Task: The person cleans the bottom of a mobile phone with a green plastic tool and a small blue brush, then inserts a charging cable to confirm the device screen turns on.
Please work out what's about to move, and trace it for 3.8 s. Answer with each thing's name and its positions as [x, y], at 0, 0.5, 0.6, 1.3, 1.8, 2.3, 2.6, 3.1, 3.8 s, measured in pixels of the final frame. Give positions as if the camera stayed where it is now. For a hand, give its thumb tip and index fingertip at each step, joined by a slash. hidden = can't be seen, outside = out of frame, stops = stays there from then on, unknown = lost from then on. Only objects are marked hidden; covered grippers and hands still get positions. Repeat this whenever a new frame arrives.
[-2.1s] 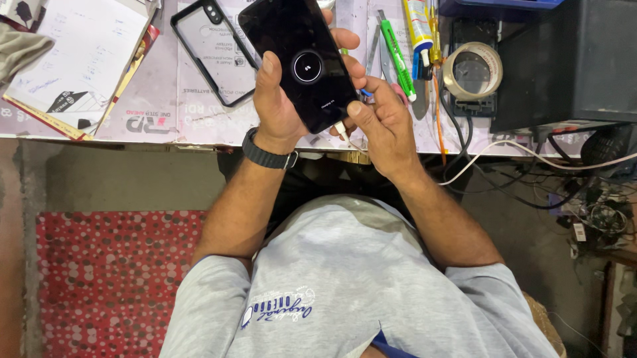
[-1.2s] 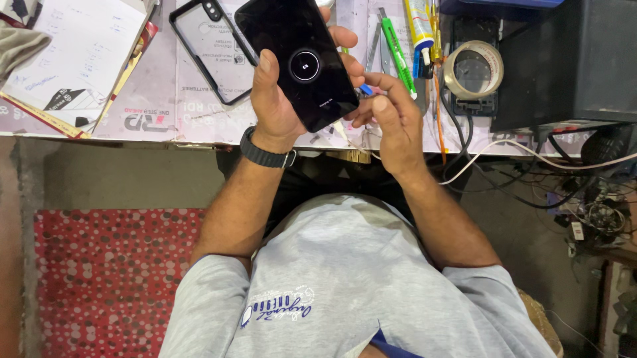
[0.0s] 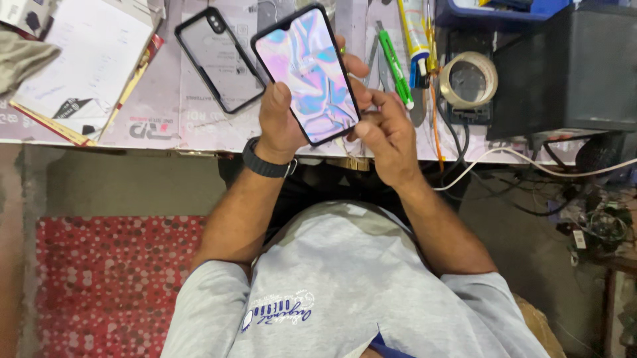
smartphone with pastel wallpaper: [305, 75] [312, 78] [313, 78] [313, 79] [310, 78] [309, 80] [308, 80] [310, 79] [287, 70]
left hand: [276, 88]/[339, 39] [286, 94]/[345, 42] [287, 95]/[346, 42] [286, 93]/[347, 44] [284, 94]/[344, 41] [283, 94]/[342, 41] [282, 94]/[341, 41] [282, 94]/[342, 42] [255, 61]/[309, 37]
right hand: [363, 124]/[360, 96] [360, 122]/[354, 99] [360, 121]/[354, 99] [359, 122]/[354, 100] [357, 121]/[354, 97] [359, 120]/[356, 94] [359, 120]/[356, 93] [359, 121]/[357, 92] [340, 123]/[350, 111]

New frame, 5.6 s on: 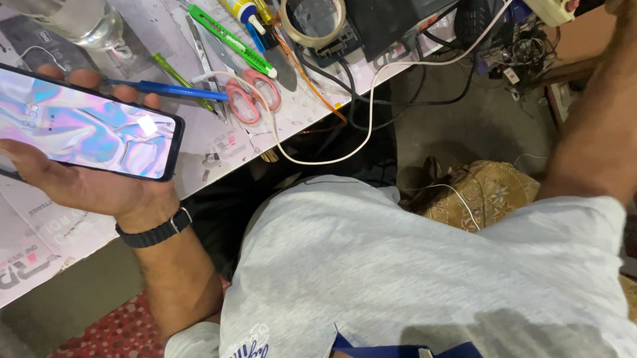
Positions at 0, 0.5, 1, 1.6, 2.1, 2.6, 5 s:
smartphone with pastel wallpaper: [85, 124] [122, 96] [62, 142] outside [2, 200] [79, 126] hidden
black-rimmed clear phone case: [32, 152] [32, 152] [32, 152] [22, 142] outside stops
small blue brush: [164, 88] [164, 88] [164, 88] [164, 88] [141, 66] [245, 3] hidden
thin yellow-green screwdriver: [181, 80] [181, 80] [181, 80] [181, 80] [181, 80] [181, 80] outside
left hand: [15, 153]/[65, 93] [68, 117]/[106, 58] outside/[39, 95] outside outside [15, 129]/[73, 82] [34, 108]/[98, 57]

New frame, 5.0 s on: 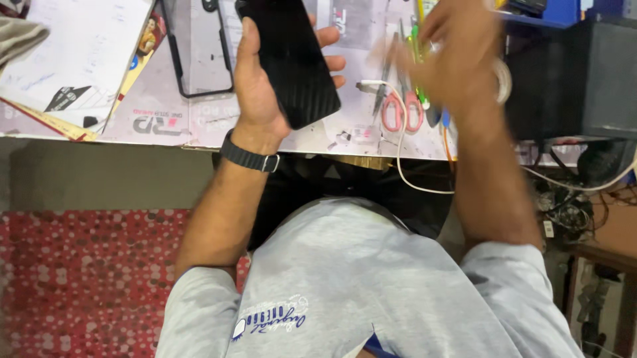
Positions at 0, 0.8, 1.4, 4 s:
dark grey smartphone with sticker: [291, 60] [340, 31] [344, 36] [279, 83]
left hand: [241, 24]/[306, 18] [278, 32]/[285, 8] [282, 39]/[285, 9] [249, 38]/[265, 46]
right hand: [375, 76]/[399, 34] [386, 62]/[369, 50] [387, 67]/[369, 57] [362, 162]/[371, 151]

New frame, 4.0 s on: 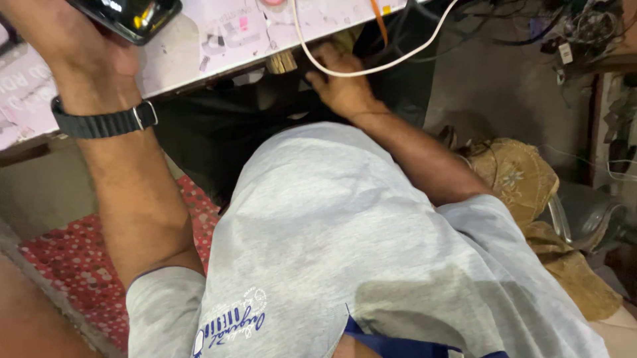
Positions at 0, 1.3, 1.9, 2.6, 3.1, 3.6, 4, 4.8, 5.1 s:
dark grey smartphone with sticker: [124, 15] outside outside [29, 8] [51, 7] outside outside stops
ejector pin on orange cord: [379, 22] outside outside outside outside outside outside outside outside
left hand: outside outside outside outside [34, 2]/outside outside outside outside outside
right hand: [310, 75]/[316, 57] outside outside outside outside outside outside outside outside

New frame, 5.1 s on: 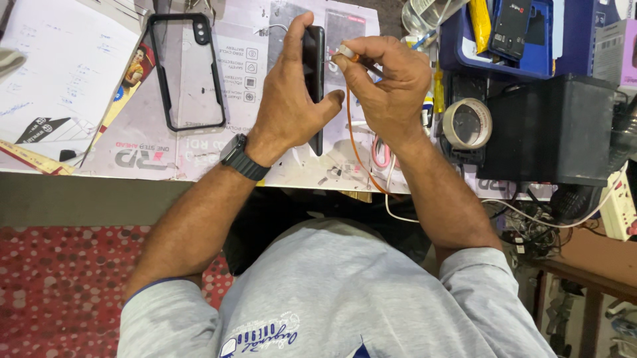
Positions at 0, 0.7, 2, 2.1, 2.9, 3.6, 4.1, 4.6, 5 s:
dark grey smartphone with sticker: [315, 87] [312, 86] [294, 74] [304, 74] [331, 87] [327, 92] [327, 93] [327, 94] [324, 97]
ejector pin on orange cord: [350, 124] [326, 141] [375, 155] [415, 171] stops
metal tweezers: [372, 69] hidden hidden hidden [410, 101] stops
left hand: [338, 95]/[303, 11] [346, 85]/[292, 14] [300, 79]/outside [302, 81]/[314, 20] [281, 42]/[292, 27] [287, 52]/[283, 23] [285, 45]/[273, 27] [291, 52]/[290, 65] [278, 57]/[276, 66]
right hand: [342, 58]/[348, 47] [325, 61]/[324, 54] [373, 98]/[372, 70] [350, 91]/[363, 54] [340, 87]/[325, 74] [327, 97]/[321, 80] [329, 96]/[322, 80] [331, 97]/[322, 85] [328, 96]/[320, 86]

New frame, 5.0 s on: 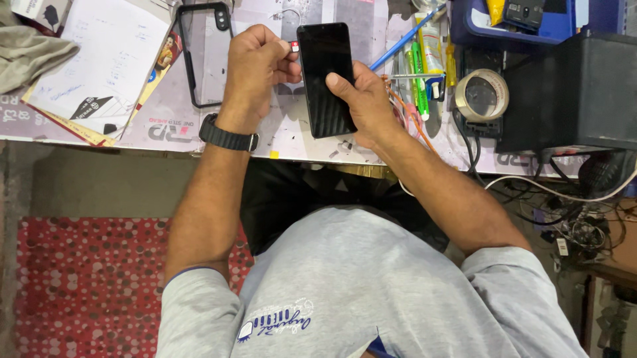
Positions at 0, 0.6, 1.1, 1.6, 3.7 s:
dark grey smartphone with sticker: [327, 80] [325, 82] [321, 83] [322, 83] [301, 93]
SIM tray with red card: [294, 46] [211, 58] [202, 73] [205, 78] [205, 78]
left hand: [283, 43]/[281, 51] [212, 46]/[208, 59] [194, 59]/[192, 60] [197, 58]/[192, 55] [259, 47]/[301, 46]
right hand: [330, 77]/[324, 70] [327, 79]/[323, 71] [321, 81]/[317, 71] [323, 82]/[320, 73] [345, 209]/[359, 122]

